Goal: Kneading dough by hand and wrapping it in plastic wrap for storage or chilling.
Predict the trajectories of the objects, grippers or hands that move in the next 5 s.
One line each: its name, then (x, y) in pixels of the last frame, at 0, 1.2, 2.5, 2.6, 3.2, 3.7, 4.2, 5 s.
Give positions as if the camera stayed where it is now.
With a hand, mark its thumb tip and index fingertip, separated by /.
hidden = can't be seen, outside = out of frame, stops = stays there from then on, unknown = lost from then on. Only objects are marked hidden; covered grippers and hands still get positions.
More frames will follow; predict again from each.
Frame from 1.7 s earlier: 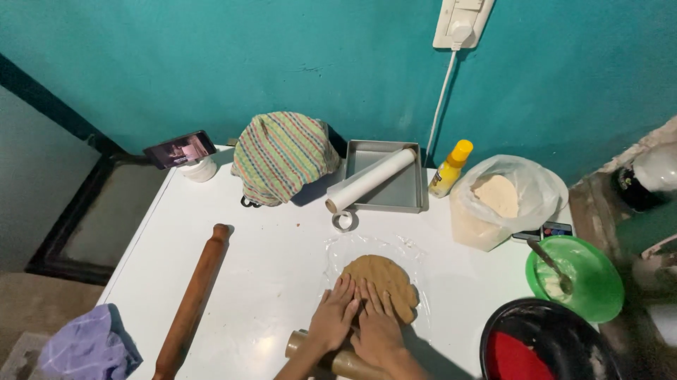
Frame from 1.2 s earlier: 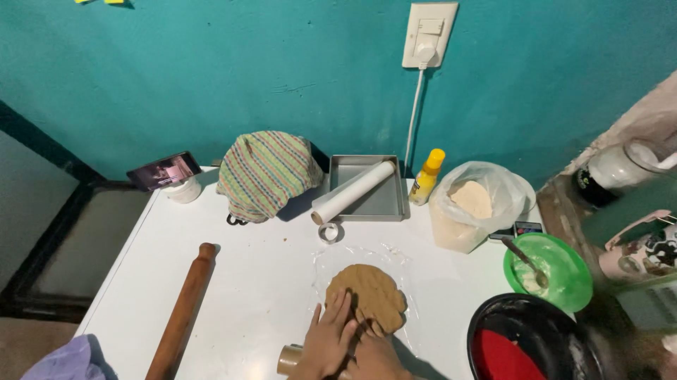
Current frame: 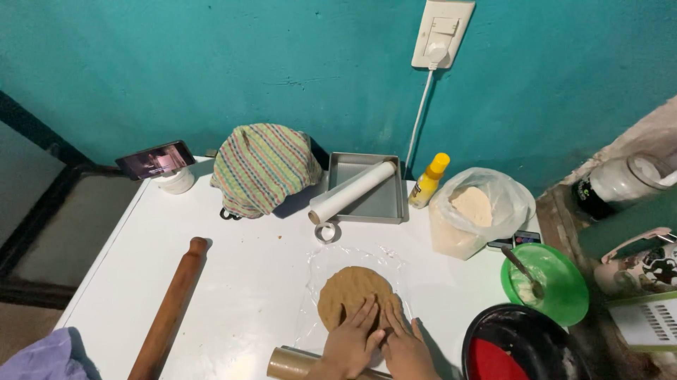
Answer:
left hand: (382, 331)/(375, 304) (351, 284)/(346, 267) (351, 318)/(342, 296) (351, 311)/(343, 306) (351, 336)/(343, 303) (362, 370)/(350, 334) (361, 367)/(348, 336) (350, 307)/(339, 288)
right hand: (388, 339)/(386, 315) (355, 286)/(358, 271) (363, 326)/(362, 305) (364, 319)/(364, 314) (363, 345)/(361, 315) (355, 365)/(357, 336) (368, 364)/(369, 335) (379, 321)/(385, 311)

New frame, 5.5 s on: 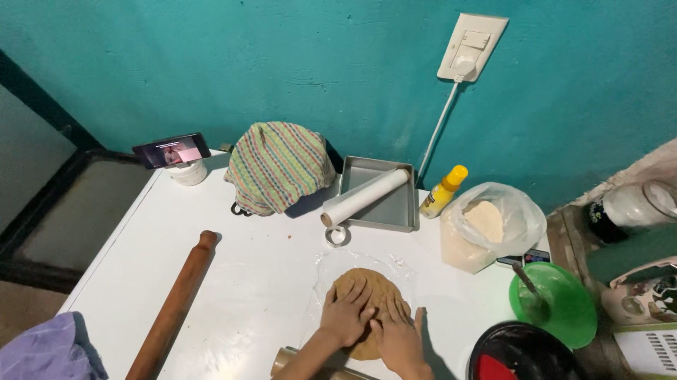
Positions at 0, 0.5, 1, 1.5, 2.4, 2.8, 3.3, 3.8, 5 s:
left hand: (373, 308)/(368, 287) (376, 304)/(367, 290) (367, 332)/(351, 299) (393, 263)/(385, 242) outside (369, 323)/(380, 315) (333, 275)/(342, 256) (340, 248)/(335, 250) (352, 288)/(355, 283)
right hand: (375, 319)/(386, 304) (372, 316)/(373, 299) (367, 338)/(369, 314) (489, 256)/(450, 218) (628, 186)/(604, 138) (582, 247)/(544, 231) (409, 277)/(419, 268) (403, 276)/(407, 279) (385, 313)/(384, 300)

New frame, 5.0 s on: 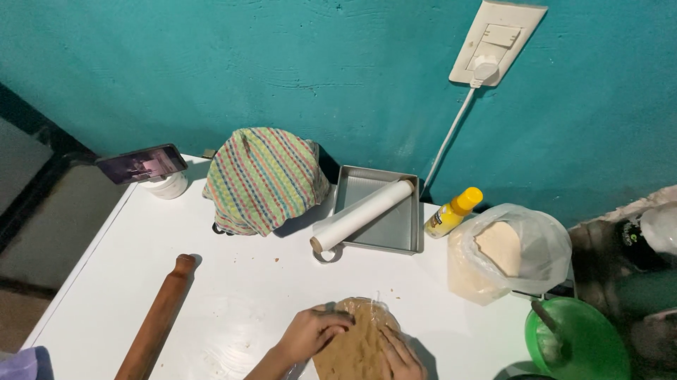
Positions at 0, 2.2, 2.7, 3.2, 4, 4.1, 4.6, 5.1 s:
brown roll of plastic wrap: hidden outside outside outside (375, 336) (380, 327) (390, 290) (385, 269)
left hand: (344, 331)/(349, 323) outside outside outside (278, 337)/(266, 312) (287, 329)/(272, 306) (304, 296)/(289, 271) (315, 274)/(305, 256)

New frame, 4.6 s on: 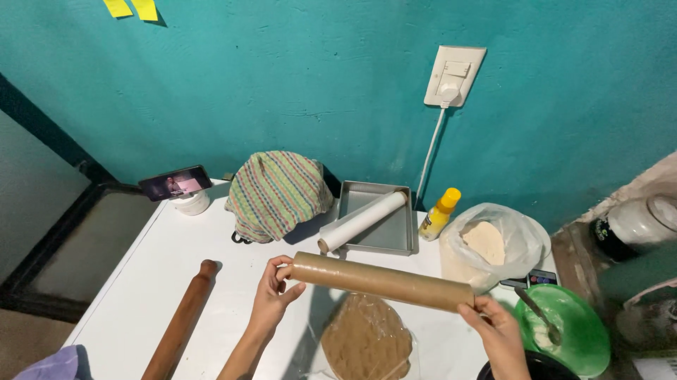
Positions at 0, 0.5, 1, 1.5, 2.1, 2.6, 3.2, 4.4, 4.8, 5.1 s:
brown roll of plastic wrap: (382, 282) (379, 269) (373, 273) (374, 270) (373, 279) stops
wooden rolling pin: (177, 334) (177, 334) (177, 334) (177, 334) (177, 334) (177, 334) (177, 334) (174, 347) (208, 333) (366, 340)
left hand: (307, 283)/(295, 264) (317, 274)/(307, 259) (316, 280)/(308, 261) (321, 272)/(309, 262) (317, 351)/(318, 348) (302, 357)/(296, 346) (359, 351)/(352, 318) outside outside/(167, 368) (323, 348)/(322, 317)
right hand: (463, 310)/(462, 302) (438, 279)/(441, 282) (430, 288)/(435, 285) (427, 281)/(429, 280) (405, 352)/(414, 346) (433, 372)/(436, 371) (377, 352)/(393, 320) (315, 351)/(344, 308) (372, 334)/(392, 293) (408, 356)/(411, 321)

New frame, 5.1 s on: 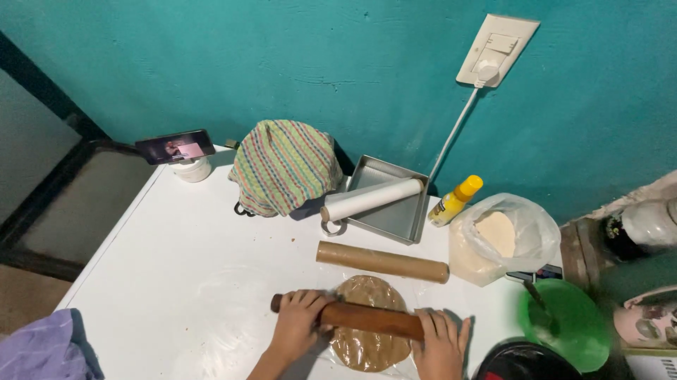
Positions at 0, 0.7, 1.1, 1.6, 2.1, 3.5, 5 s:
wooden rolling pin: (366, 319) (372, 341) (373, 309) (369, 343) (369, 337) (373, 326) (366, 329)
left hand: (330, 328)/(329, 297) (331, 343)/(322, 307) (349, 280)/(337, 250) (332, 328)/(321, 303) (347, 310)/(332, 275) (359, 292)/(372, 269) (349, 359)/(322, 329)
right hand: (413, 341)/(419, 307) (401, 367)/(431, 341) (406, 307)/(440, 289) (408, 358)/(434, 332) (400, 345)/(432, 318) outside/(419, 353) (404, 315)/(381, 280)

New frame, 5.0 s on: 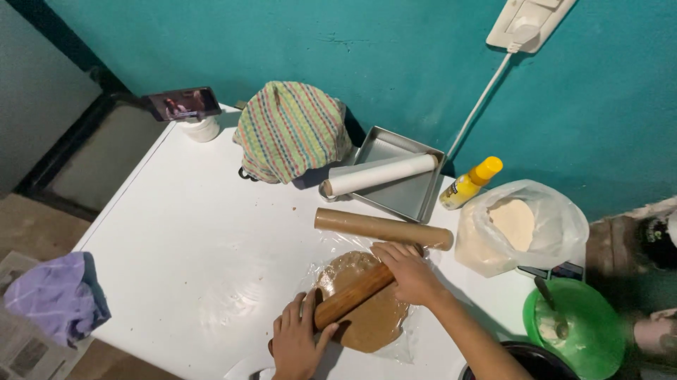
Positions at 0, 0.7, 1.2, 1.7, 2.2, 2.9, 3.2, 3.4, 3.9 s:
wooden rolling pin: (352, 297) (378, 342) (354, 331) (211, 263) (180, 246) (165, 238) (165, 238) (165, 238) (159, 239)
left hand: (335, 323)/(312, 293) outside/(355, 343) (331, 361)/(323, 324) (214, 309)/(190, 292) (184, 286)/(160, 274) (339, 296)/(339, 263) (334, 243)/(330, 215) (328, 225)/(328, 206) (168, 241)/(128, 238)
right hand: (394, 286)/(374, 250) (434, 336)/(402, 298) (402, 311)/(383, 282) (338, 294)/(367, 263) (320, 287)/(358, 252) (345, 284)/(371, 255) (403, 279)/(415, 265) (404, 290)/(410, 282) (402, 314)/(407, 310)

